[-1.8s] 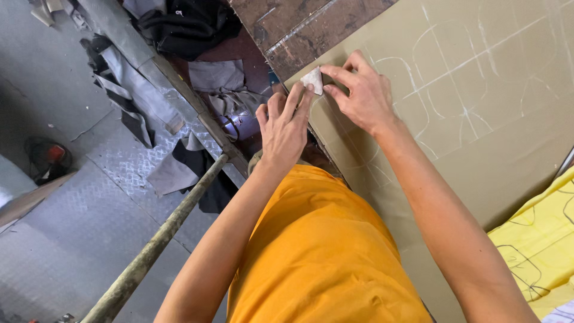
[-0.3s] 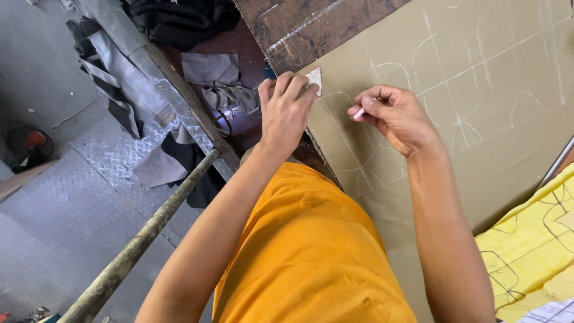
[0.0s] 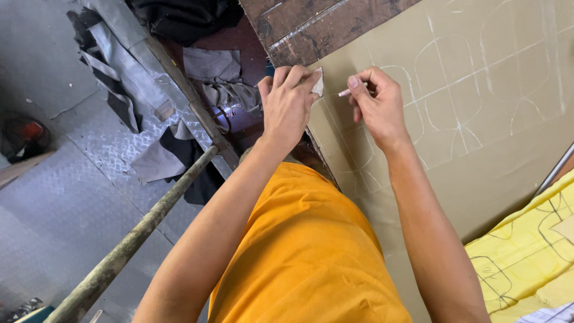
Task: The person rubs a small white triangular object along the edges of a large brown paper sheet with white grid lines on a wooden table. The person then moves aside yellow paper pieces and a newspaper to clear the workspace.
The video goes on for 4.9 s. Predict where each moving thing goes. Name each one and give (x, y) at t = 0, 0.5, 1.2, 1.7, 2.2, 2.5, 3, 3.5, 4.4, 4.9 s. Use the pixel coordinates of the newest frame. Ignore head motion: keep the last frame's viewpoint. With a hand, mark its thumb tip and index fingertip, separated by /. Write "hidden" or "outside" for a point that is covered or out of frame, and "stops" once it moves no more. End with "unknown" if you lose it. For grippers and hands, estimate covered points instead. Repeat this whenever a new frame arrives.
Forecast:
white chalk stick: (348, 92) (335, 74) (332, 83) (325, 67) (327, 67) (328, 79) (326, 97) (326, 100) (326, 97) (331, 89)
left hand: (315, 100)/(320, 73) (314, 98)/(321, 72) (308, 97)/(318, 71) (309, 97)/(319, 72) (308, 96)/(318, 72) (307, 98)/(318, 75) (307, 100)/(318, 77) (307, 97)/(319, 73) (306, 97)/(318, 73) (306, 92)/(316, 70)
right hand: (350, 78)/(350, 87) (335, 76)/(335, 67) (332, 85)/(333, 74) (328, 71)/(329, 61) (331, 71)/(331, 67) (333, 83)/(333, 77) (332, 96)/(331, 91) (330, 102)/(330, 97) (331, 98)/(332, 95) (327, 101)/(322, 89)

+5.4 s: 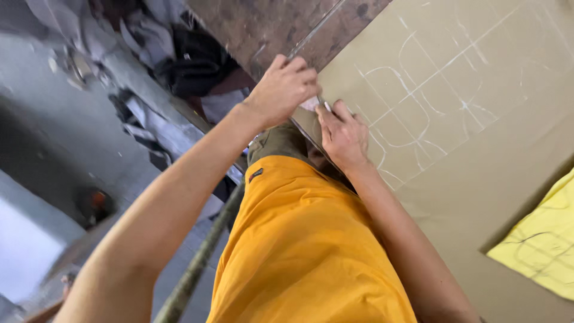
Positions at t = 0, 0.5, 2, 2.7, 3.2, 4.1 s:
small white triangular template: (309, 104) (299, 99) (282, 95) (281, 96) (286, 99) (284, 101)
white chalk stick: (326, 106) (321, 105) (294, 113) (279, 104) (270, 99) hidden
left hand: (299, 101)/(313, 97) (298, 91)/(307, 99) (283, 82)/(292, 100) (283, 82)/(296, 101) (286, 83)/(298, 101) (283, 83)/(297, 107)
right hand: (320, 122)/(317, 111) (313, 119)/(312, 100) (292, 113)/(297, 113) (280, 110)/(286, 111) (268, 103)/(274, 104) (272, 152)/(267, 145)

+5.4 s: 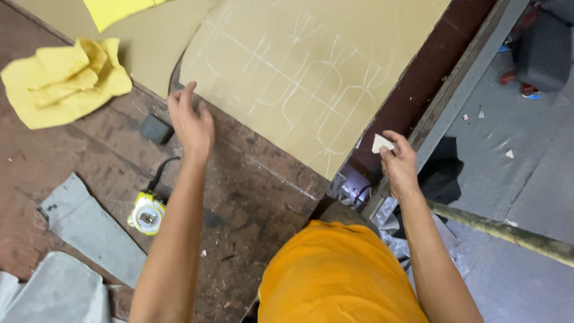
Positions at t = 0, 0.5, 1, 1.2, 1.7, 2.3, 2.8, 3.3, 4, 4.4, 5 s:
small white triangular template: (382, 144) (381, 133) (375, 116) (380, 63) outside outside outside (308, 91) (300, 89) stops
white chalk stick: hidden hidden hidden (392, 49) outside outside outside hidden hidden hidden hidden
brown sheet with white grid lines: (287, 76) (282, 87) (281, 75) (282, 63) (290, 25) (299, 13) outside stops
left hand: (201, 107)/(191, 86) (205, 83)/(180, 66) (207, 77)/(184, 58) (203, 100)/(178, 84) (274, 123)/(230, 113) (292, 131)/(258, 126) (283, 126)/(267, 116) (299, 105)/(285, 90) (300, 103)/(293, 91) stops
right hand: (381, 149)/(381, 138) (384, 121)/(380, 124) (374, 102)/(377, 107) (381, 47)/(384, 47) outside outside outside (305, 82)/(300, 78) (309, 84)/(294, 76) (309, 82)/(295, 74) (312, 83)/(297, 79)

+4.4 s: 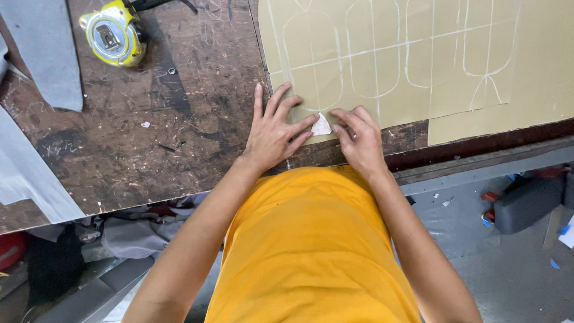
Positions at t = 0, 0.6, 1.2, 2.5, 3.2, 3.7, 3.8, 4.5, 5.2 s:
small white triangular template: (321, 126) (322, 127) (323, 125) (321, 119) (319, 114) stops
white chalk stick: hidden hidden (375, 124) (318, 107) (342, 107) (319, 102) (320, 100) (324, 111) (329, 118)
right hand: (334, 128)/(332, 111) (336, 132)/(329, 117) (351, 122)/(348, 104) (329, 124)/(323, 108) (339, 96)/(342, 101) (328, 102)/(325, 97) (327, 101)/(323, 95) (332, 112)/(327, 108) (335, 122)/(331, 117)

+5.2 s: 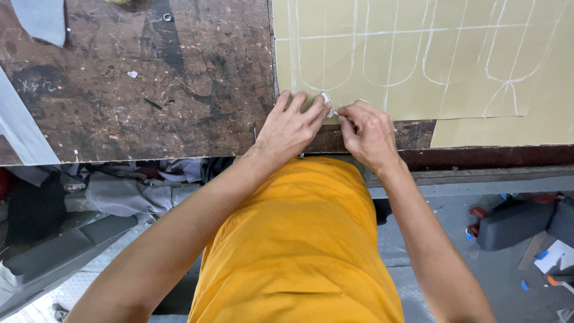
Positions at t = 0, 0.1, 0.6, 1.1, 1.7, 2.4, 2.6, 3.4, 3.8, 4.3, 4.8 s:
small white triangular template: (328, 105) (328, 104) (327, 104) (317, 101) (305, 97) (315, 95) (315, 99) (315, 99) (311, 103) stops
white chalk stick: (337, 113) (336, 117) (347, 131) (331, 81) (314, 76) (328, 82) (326, 86) (323, 80) (320, 85) (313, 90) (307, 97)
left hand: (309, 127)/(326, 103) (309, 127)/(326, 103) (310, 126)/(327, 102) (317, 127)/(324, 105) (333, 127)/(310, 103) (342, 119)/(317, 98) (341, 120)/(315, 97) (343, 117)/(315, 97) (343, 116)/(312, 101) (341, 116)/(311, 103) (346, 113)/(323, 105)
right hand: (343, 118)/(339, 113) (343, 120)/(341, 116) (349, 133)/(347, 129) (340, 98)/(327, 89) (322, 96)/(307, 86) (338, 83)/(328, 77) (333, 83)/(325, 78) (327, 73)/(321, 72) (324, 83)/(315, 82) (318, 85)/(311, 86) (312, 91)/(305, 92)

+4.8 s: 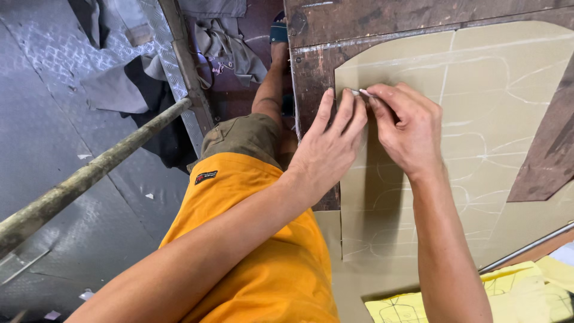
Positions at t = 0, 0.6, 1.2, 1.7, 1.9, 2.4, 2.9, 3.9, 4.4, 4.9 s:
small white triangular template: (354, 93) (355, 94) (364, 97) (362, 97) (358, 95) (347, 102) (339, 154) stops
white chalk stick: (365, 92) (355, 88) (361, 86) (441, 72) (421, 101) (380, 160) (348, 208) hidden hidden hidden
left hand: (344, 145)/(351, 112) (344, 148)/(349, 117) (348, 150)/(347, 124) (347, 146)/(358, 105) (350, 144)/(357, 106) (331, 102)/(349, 94) (331, 150)/(350, 142) (324, 148)/(349, 148) (326, 133)/(356, 138) (327, 146)/(350, 149)
right hand: (375, 98)/(372, 90) (365, 92)/(361, 80) (374, 88)/(370, 76) (457, 70)/(449, 72) (540, 121)/(502, 149) (436, 236)/(425, 227) (341, 190)/(355, 181) (323, 169)/(347, 163) (325, 172)/(350, 164) (325, 167)/(350, 160)

